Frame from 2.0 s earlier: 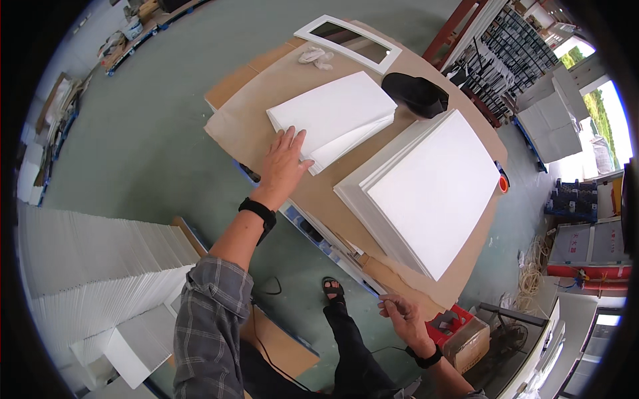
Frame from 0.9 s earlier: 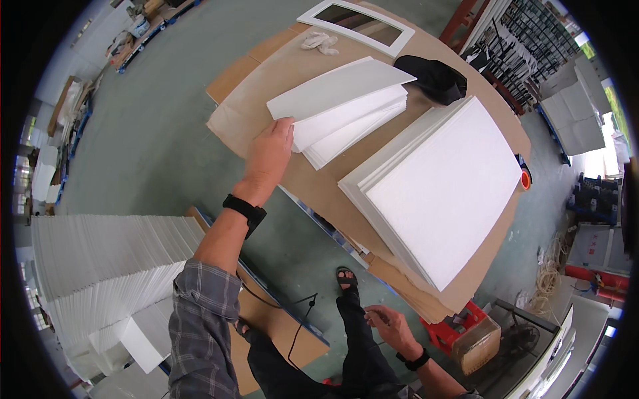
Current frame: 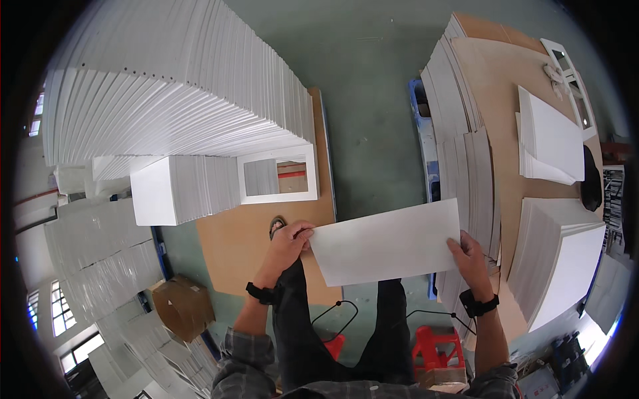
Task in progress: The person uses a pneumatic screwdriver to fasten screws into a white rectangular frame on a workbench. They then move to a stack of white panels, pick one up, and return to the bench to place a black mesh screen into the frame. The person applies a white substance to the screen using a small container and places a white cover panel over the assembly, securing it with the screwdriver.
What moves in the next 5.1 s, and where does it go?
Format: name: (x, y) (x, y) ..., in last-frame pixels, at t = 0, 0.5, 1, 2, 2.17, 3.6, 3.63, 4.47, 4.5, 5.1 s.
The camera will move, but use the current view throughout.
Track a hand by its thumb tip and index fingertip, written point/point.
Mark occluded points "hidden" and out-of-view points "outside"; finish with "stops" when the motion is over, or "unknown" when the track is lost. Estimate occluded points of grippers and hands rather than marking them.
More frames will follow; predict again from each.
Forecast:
small narrow white sheet: (387, 242) (296, 183) (273, 176) (275, 178) (275, 178) (275, 178) (275, 178) hidden hidden hidden
large white sheet: (569, 271) (569, 271) (569, 271) (569, 271) (569, 271) (463, 248) (444, 241) (276, 180) stops
left hand: (309, 232)/(312, 229) (323, 246)/(324, 239) (306, 243)/(312, 239) (306, 245)/(311, 246) (330, 241)/(332, 236) (422, 269)/(420, 248) (406, 267)/(406, 248) (276, 205)/(278, 206) (275, 202)/(278, 203) (276, 199)/(275, 204)
right hand: (451, 240)/(447, 234) (331, 186)/(331, 188) (302, 173)/(306, 175) (302, 218)/(305, 209) (351, 242)/(355, 230) (499, 326)/(505, 309) (493, 320)/(499, 304) (316, 185)/(323, 189) (315, 182)/(322, 186) (312, 177)/(321, 172)

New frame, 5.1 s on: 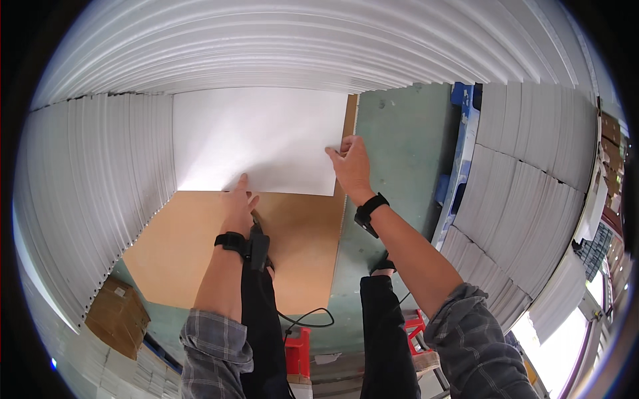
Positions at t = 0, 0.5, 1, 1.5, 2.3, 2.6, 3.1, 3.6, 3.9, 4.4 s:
left hand: (247, 176)/(239, 181) (247, 170)/(248, 172) (266, 228)/(268, 230) (349, 379)/(341, 364) (318, 388)/(318, 378) (317, 395)/(321, 389) outside outside outside outside
right hand: (328, 150)/(345, 143) (330, 145)/(348, 141) (398, 260)/(397, 258) (429, 305)/(428, 295) outside outside outside outside outside outside

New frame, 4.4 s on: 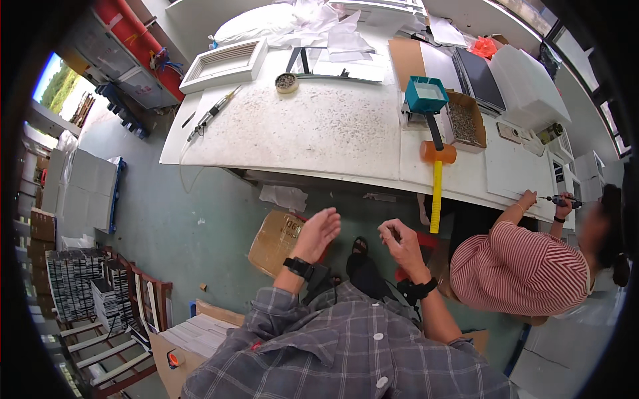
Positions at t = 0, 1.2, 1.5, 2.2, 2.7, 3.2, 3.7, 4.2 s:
white rectangular frame: (225, 62) (225, 62) (225, 62) (228, 57) (284, 139) (295, 132) stops
dark-backed mirror pane: (337, 65) (337, 65) (337, 65) (337, 65) (337, 65) (337, 65) (338, 68) (334, 48)
left hand: (324, 212)/(333, 211) (215, 99)/(206, 96) (220, 91)/(215, 77) (219, 70)/(224, 57) (285, 171)/(294, 150) (296, 126)/(301, 102) (333, 89)/(332, 68) (325, 67)/(327, 58)
right hand: (383, 230)/(383, 229) (331, 137)/(327, 145) (335, 124)/(332, 135) (338, 106)/(334, 116) (375, 107)/(369, 115) (383, 89)/(391, 91) (383, 89)/(381, 94) (376, 62)/(376, 71)

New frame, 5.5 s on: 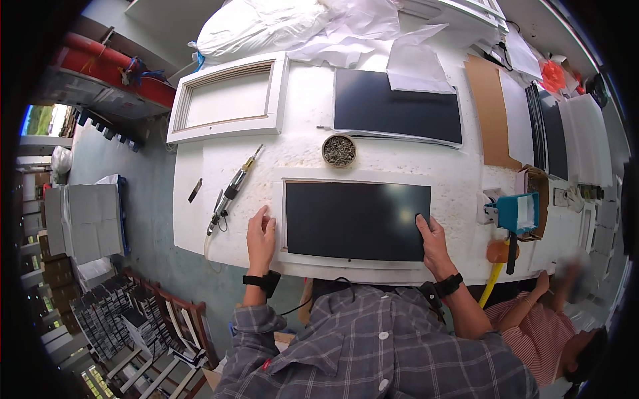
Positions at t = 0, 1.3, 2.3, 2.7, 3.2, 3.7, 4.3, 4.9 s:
white rectangular frame: (351, 222) (351, 222) (351, 222) (351, 222) (351, 222) (357, 216) (377, 211) (373, 217)
dark-backed mirror pane: (357, 220) (358, 216) (361, 215) (361, 215) (361, 215) (362, 215) (387, 213) (375, 218)
teal glue roller with black handle: (517, 212) (517, 212) (517, 212) (517, 212) (517, 212) (517, 212) (517, 212) (497, 189)
left hand: (272, 221)/(265, 207) (331, 229)/(326, 193) (384, 230)/(386, 192) (353, 165)/(324, 127) (337, 163)/(321, 121) (298, 216)/(275, 188) (320, 225)/(309, 185) (467, 207)/(469, 175)
right hand: (419, 216)/(411, 214) (408, 229)/(421, 236) (416, 235)/(426, 234) (418, 236)/(429, 235) (418, 236)/(429, 235) (420, 236)/(434, 222) (423, 245)/(441, 228) (488, 228)/(496, 222)

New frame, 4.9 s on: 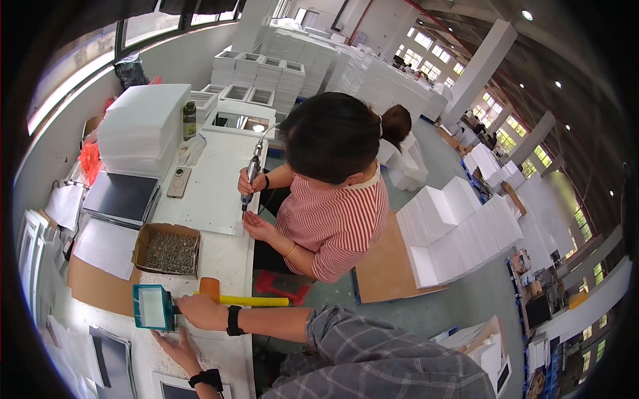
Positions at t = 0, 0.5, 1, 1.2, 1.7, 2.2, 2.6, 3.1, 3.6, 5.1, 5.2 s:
teal glue roller with black handle: (154, 306) (155, 310) (158, 310) (153, 305) (153, 287) (173, 362) (185, 355) (184, 342) (187, 348) outside outside
left hand: (179, 330)/(151, 328) (180, 330)/(157, 328) (188, 329)/(160, 325) (189, 331)/(159, 328) (189, 332)/(154, 326) outside outside outside outside outside outside
right hand: (190, 314)/(183, 305) (191, 317)/(189, 314) (191, 318)/(193, 310) (187, 316)/(190, 307) (182, 300)/(184, 291) (191, 356)/(186, 349) (195, 349)/(189, 344) (197, 343)/(190, 339) (198, 344)/(191, 339) outside outside

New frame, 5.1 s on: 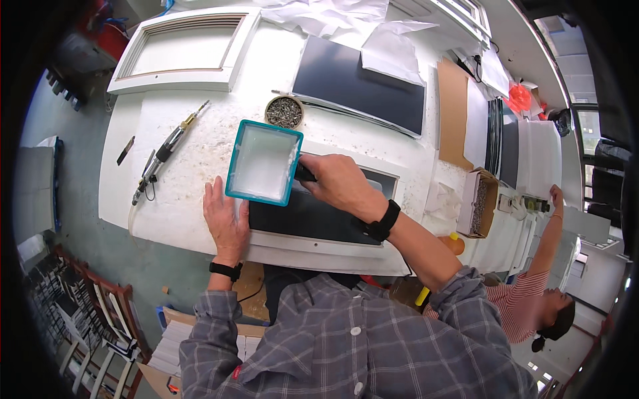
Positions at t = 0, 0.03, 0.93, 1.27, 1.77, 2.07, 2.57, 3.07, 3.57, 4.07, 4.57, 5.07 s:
teal glue roller with black handle: (265, 163) (269, 161) (377, 234) (303, 219) (296, 163) (310, 182) (428, 223) (494, 208) (478, 205) (472, 206) (466, 206) (481, 209)
left hand: (244, 201)/(231, 181) (244, 201)/(231, 180) (233, 200)/(223, 179) (220, 204)/(210, 181) (240, 207)/(228, 181) (240, 207)/(229, 181) (234, 206)/(224, 182) (228, 205)/(219, 181) (227, 206)/(218, 182) (222, 206)/(215, 182) (225, 210)/(215, 185) (266, 147)/(275, 147)
right hand: (306, 182)/(305, 167) (312, 183)/(312, 168) (398, 246)/(403, 241) (332, 233)/(337, 222) (315, 197)/(318, 183) (336, 204)/(341, 191) (430, 246)/(436, 237) (474, 230)/(472, 232) (459, 226)/(456, 230) (452, 226)/(451, 230) (445, 232)/(455, 229) (429, 251)/(432, 243)

